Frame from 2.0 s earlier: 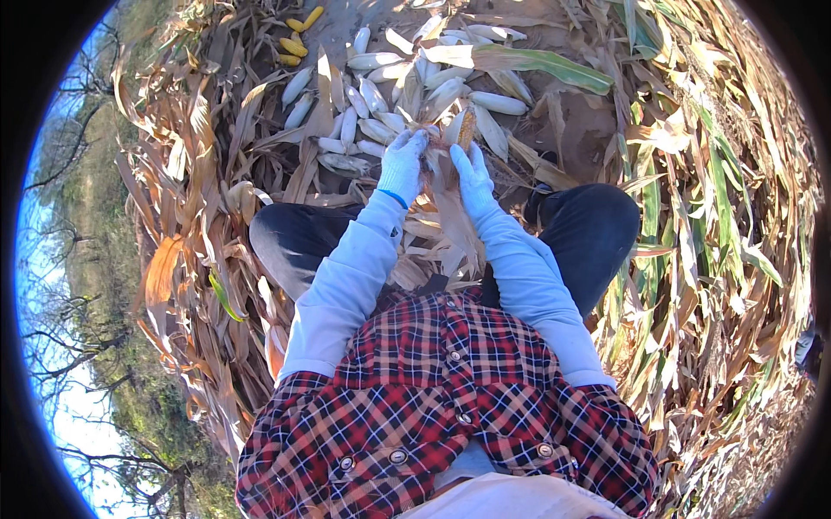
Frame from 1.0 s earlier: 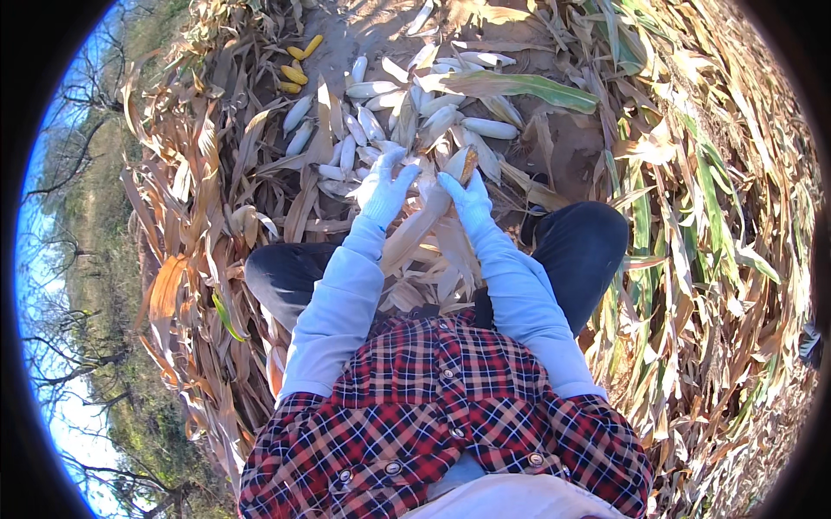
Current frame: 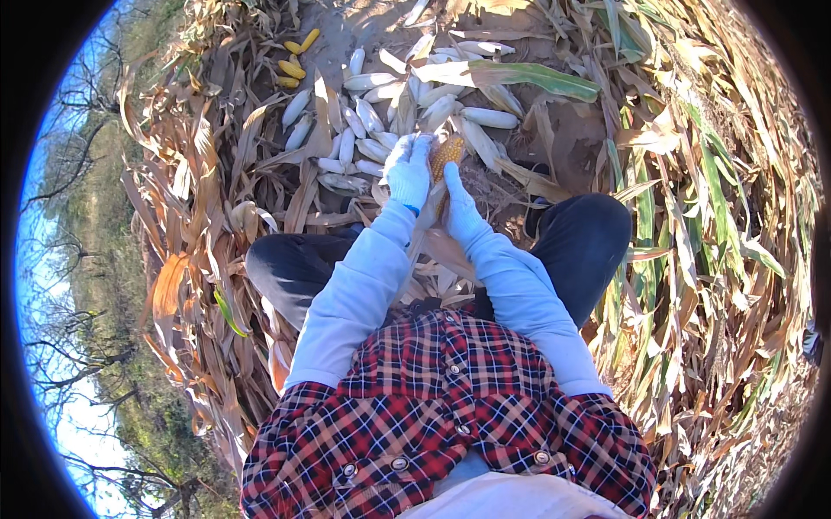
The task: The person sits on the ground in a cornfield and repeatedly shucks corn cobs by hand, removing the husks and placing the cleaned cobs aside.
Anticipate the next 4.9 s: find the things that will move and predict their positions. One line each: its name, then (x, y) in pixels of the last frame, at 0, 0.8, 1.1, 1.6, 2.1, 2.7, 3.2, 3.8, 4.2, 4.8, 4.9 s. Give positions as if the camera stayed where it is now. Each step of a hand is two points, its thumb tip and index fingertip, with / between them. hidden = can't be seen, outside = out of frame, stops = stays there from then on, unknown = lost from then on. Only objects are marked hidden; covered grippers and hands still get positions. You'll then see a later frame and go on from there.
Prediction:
yellow corn cob: (444, 163) (466, 171) (474, 169) (466, 176) (474, 170) (462, 161) (416, 203) (429, 218) (424, 223) (428, 212) (428, 212)
bunch of pale corn husks: (426, 214) (424, 235) (421, 234) (416, 239) (416, 217) (399, 173) (368, 129) (362, 149) (373, 143) (361, 126) (364, 123)
left hand: (426, 141)/(431, 139) (430, 194)/(422, 183) (393, 229)/(387, 227) (453, 176)/(447, 167) (386, 165)/(394, 169) (432, 185)/(436, 172) (379, 158)/(413, 155) (408, 161)/(411, 152) (384, 152)/(393, 141) (376, 138)/(389, 132) (374, 137)/(385, 128)
right hand: (451, 167)/(428, 172) (475, 153)/(461, 155) (492, 149)/(471, 152) (501, 149)/(448, 144) (491, 148)/(480, 146) (462, 154)/(470, 137) (444, 210)/(430, 198) (422, 239)/(421, 214) (423, 246)/(417, 220) (427, 222)/(421, 213) (428, 222)/(421, 214)

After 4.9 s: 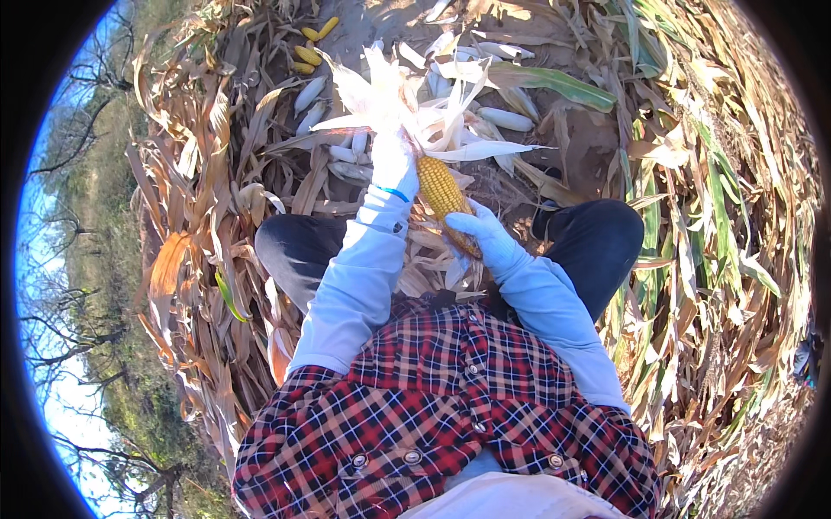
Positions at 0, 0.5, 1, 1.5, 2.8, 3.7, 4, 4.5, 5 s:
yellow corn cob: (448, 204) (442, 206) (432, 201) (502, 164) (489, 171) (434, 179) (433, 176) (436, 224) (330, 39)
bunch of pale corn husks: (400, 106) (397, 108) (372, 111) (445, 221) (453, 225) stops
left hand: (399, 124)/(409, 117) (396, 130)/(401, 120) (349, 108)/(367, 92) (455, 262)/(448, 223) (396, 104)/(407, 122) (441, 142)/(430, 139) (423, 132)/(428, 132) (441, 202)/(447, 206) (406, 116)/(409, 115)
right hand: (450, 213)/(442, 205) (445, 220)/(436, 202) (427, 216)/(428, 196) (493, 168)/(490, 165) (493, 172)/(475, 169) (461, 183)/(456, 173) (492, 166)/(479, 178) (457, 215)/(457, 208) (431, 263)/(434, 258)

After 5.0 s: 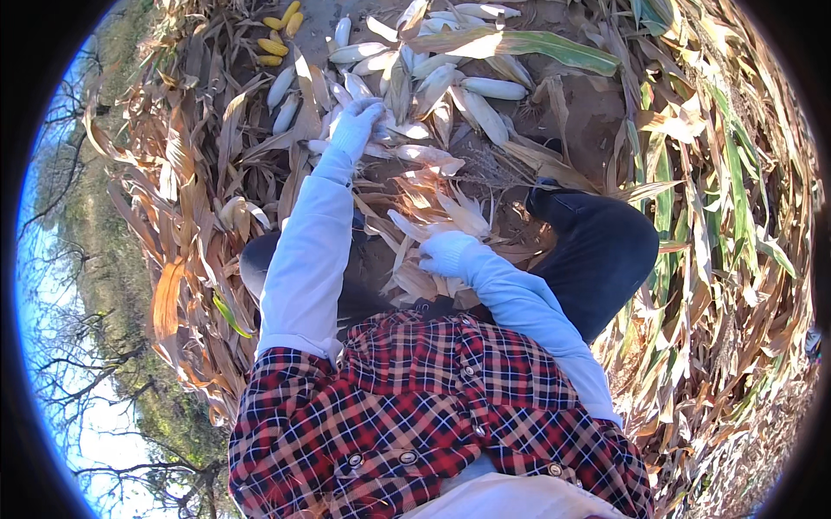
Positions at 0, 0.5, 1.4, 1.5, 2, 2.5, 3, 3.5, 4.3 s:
corn ear in pale husk: (427, 157) (433, 164) (441, 161) (452, 169) (438, 191) (434, 191) (446, 192) (477, 175) (443, 193)
left hand: (379, 105)/(382, 103) (432, 155)/(429, 150) (443, 173)/(439, 133) (446, 187)/(456, 156) (409, 148)/(406, 136) (406, 132)/(410, 133) (422, 142)/(437, 144) (426, 217)/(413, 207) (422, 141)/(418, 134)
right hand: (423, 266)/(427, 258) (411, 277)/(417, 267) (463, 174)/(440, 184) (475, 164)/(440, 166) (442, 191)/(437, 173) (439, 180)/(429, 168) (455, 164)/(443, 154) (501, 149)/(477, 147) (431, 186)/(431, 161)

